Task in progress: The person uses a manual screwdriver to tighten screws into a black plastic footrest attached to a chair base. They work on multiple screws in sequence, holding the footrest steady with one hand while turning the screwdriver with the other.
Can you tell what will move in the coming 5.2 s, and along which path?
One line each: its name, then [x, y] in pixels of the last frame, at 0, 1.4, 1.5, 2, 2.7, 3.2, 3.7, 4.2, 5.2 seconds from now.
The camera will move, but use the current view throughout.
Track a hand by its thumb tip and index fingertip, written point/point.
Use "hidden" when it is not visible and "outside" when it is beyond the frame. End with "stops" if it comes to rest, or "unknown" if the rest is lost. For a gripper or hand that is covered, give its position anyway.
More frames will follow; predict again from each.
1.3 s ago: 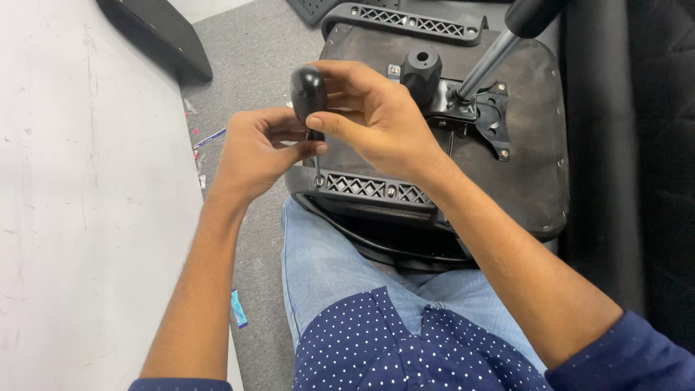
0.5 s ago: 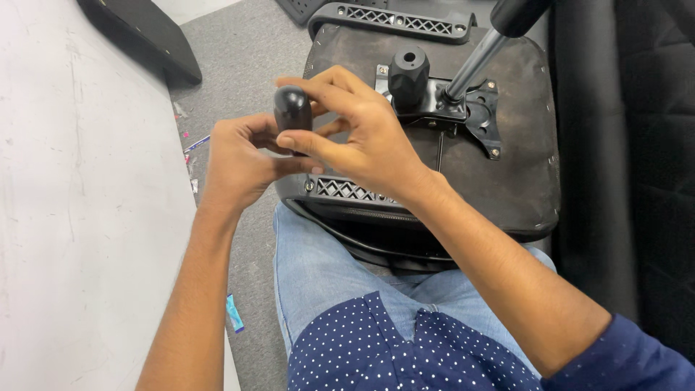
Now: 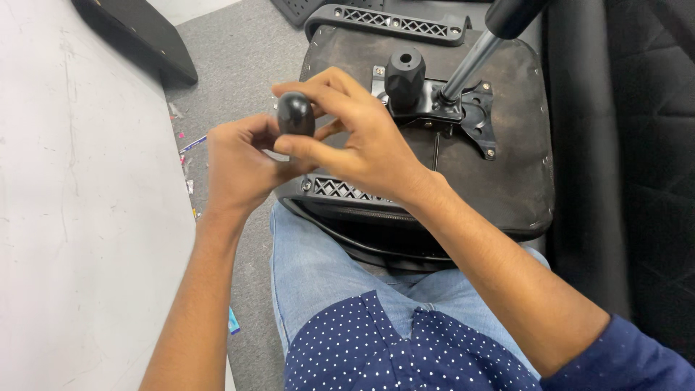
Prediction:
black-handled screwdriver: [298, 126] [437, 127] [438, 129] [426, 133] [414, 140] [418, 135] [417, 137] [420, 133] [418, 141]
left hand: [318, 156]/[297, 139] [391, 212]/[382, 171] [394, 206]/[387, 172] [392, 200]/[383, 190] [386, 195]/[380, 187] [383, 183]/[384, 176] [378, 224]/[379, 182] [381, 222]/[378, 185] [376, 227]/[376, 183]
right hand: [292, 151]/[284, 93] [438, 123]/[448, 67] [442, 123]/[454, 65] [432, 135]/[439, 83] [415, 155]/[414, 111] [430, 144]/[428, 93] [414, 143]/[424, 97] [433, 123]/[438, 89] [419, 141]/[443, 111]

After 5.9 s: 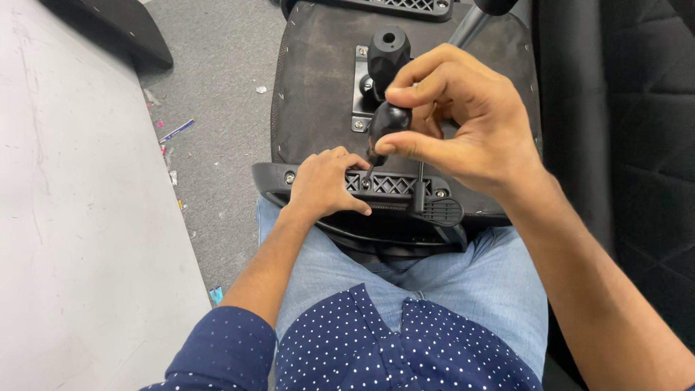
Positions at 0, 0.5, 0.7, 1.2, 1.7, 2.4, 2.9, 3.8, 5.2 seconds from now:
black-handled screwdriver: [384, 133] [381, 129] [384, 139] [386, 129] [397, 123] [402, 125] [413, 123] [384, 130] [389, 140]
left hand: [368, 214]/[364, 171] [369, 213]/[364, 170] [369, 213]/[363, 172] [372, 207]/[367, 167] [372, 181]/[370, 175] stops
right hand: [385, 142]/[396, 108] [398, 120]/[377, 88] [379, 150]/[403, 123] [400, 123]/[379, 96] [410, 107]/[393, 75] [416, 109]/[398, 72] [405, 129]/[422, 92] [393, 141]/[368, 91] [389, 157]/[393, 109]

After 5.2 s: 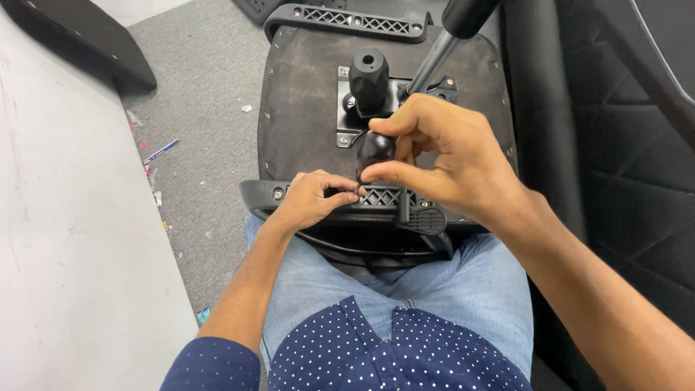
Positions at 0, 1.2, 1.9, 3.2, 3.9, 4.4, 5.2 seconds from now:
black-handled screwdriver: [372, 155] [380, 142] [383, 142] [372, 140] [377, 138] [385, 143] [374, 139]
right hand: [372, 173]/[375, 128] [398, 140]/[370, 112] [385, 155]/[377, 97] [381, 149]/[370, 104] [399, 134]/[370, 93] [376, 156]/[399, 123] [368, 149]/[372, 105]

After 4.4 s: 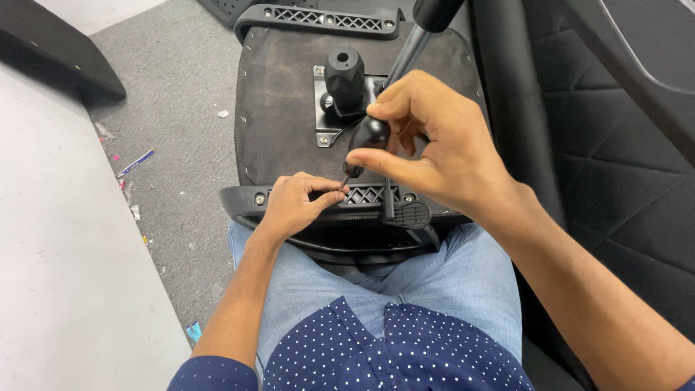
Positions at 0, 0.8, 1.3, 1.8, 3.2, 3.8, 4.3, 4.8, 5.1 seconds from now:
black-handled screwdriver: [364, 142] [352, 139] [346, 149] [351, 149] [368, 137] [379, 129] [367, 126] [373, 120] [354, 131]
left hand: [342, 196]/[344, 187] [335, 192]/[341, 182] [337, 190]/[341, 185] [338, 190]/[343, 187] [333, 181]/[337, 174] [340, 184]/[348, 179] stops
right hand: [355, 156]/[376, 122] [346, 150]/[347, 105] [372, 145]/[330, 113] [354, 171]/[341, 118] [373, 130]/[383, 98] [388, 113]/[386, 79] [374, 108]/[372, 65] [363, 102]/[393, 77] [351, 136]/[354, 86]

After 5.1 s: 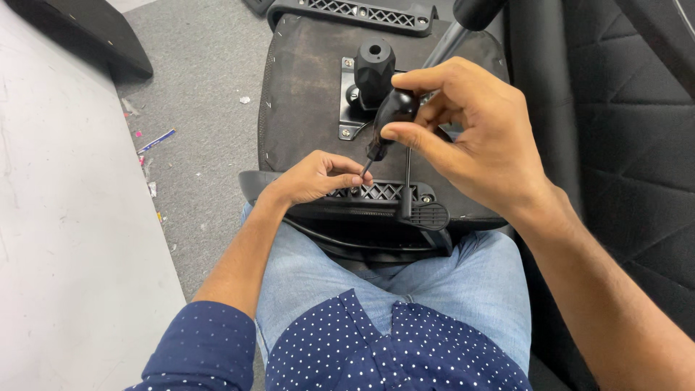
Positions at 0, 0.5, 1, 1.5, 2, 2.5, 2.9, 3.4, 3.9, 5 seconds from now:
black-handled screwdriver: [386, 127] [390, 130] [390, 124] [387, 129] [389, 133] [388, 129] [400, 130] [398, 138] [395, 152] [405, 153]
left hand: [363, 181]/[370, 179] [362, 182]/[369, 178] [359, 179]/[368, 175] [359, 183]/[368, 180] [359, 185]/[368, 182] [359, 184]/[366, 180] [361, 185]/[375, 193] [359, 182]/[367, 178] [357, 183]/[365, 179] [362, 179]/[371, 179]
right hand: [388, 131]/[397, 80] [405, 131]/[392, 88] [409, 116]/[394, 79] [410, 123]/[384, 84] [391, 137]/[407, 98] [412, 128]/[392, 74] [428, 127]/[404, 89] [408, 150]/[419, 106] [424, 154]/[399, 119] [422, 169]/[424, 116]

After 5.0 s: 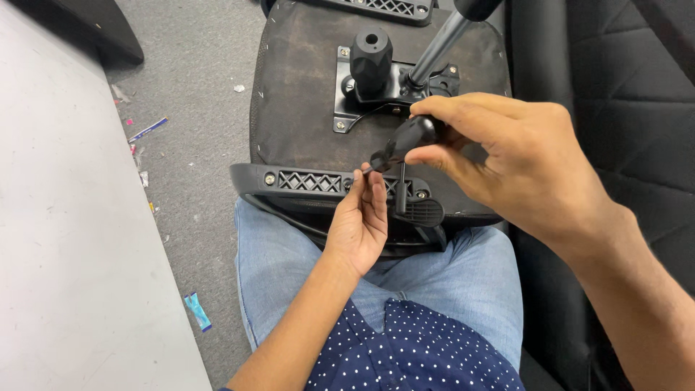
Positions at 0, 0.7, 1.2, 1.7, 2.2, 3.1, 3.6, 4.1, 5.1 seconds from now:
black-handled screwdriver: [399, 144] [425, 157] [406, 148] [391, 150] [384, 154] [392, 140] [390, 143] [380, 149] [391, 141]
left hand: [356, 172]/[366, 171] [372, 177]/[381, 168] [364, 177]/[374, 171] [359, 176]/[369, 173] [354, 173]/[364, 171] stops
right hand: [413, 161]/[415, 106] [450, 175]/[448, 121] [418, 168]/[410, 110] [399, 169]/[400, 119] [407, 168]/[381, 127] [414, 144]/[390, 97] [415, 149]/[385, 109] [397, 157]/[377, 116] [396, 158]/[395, 111]

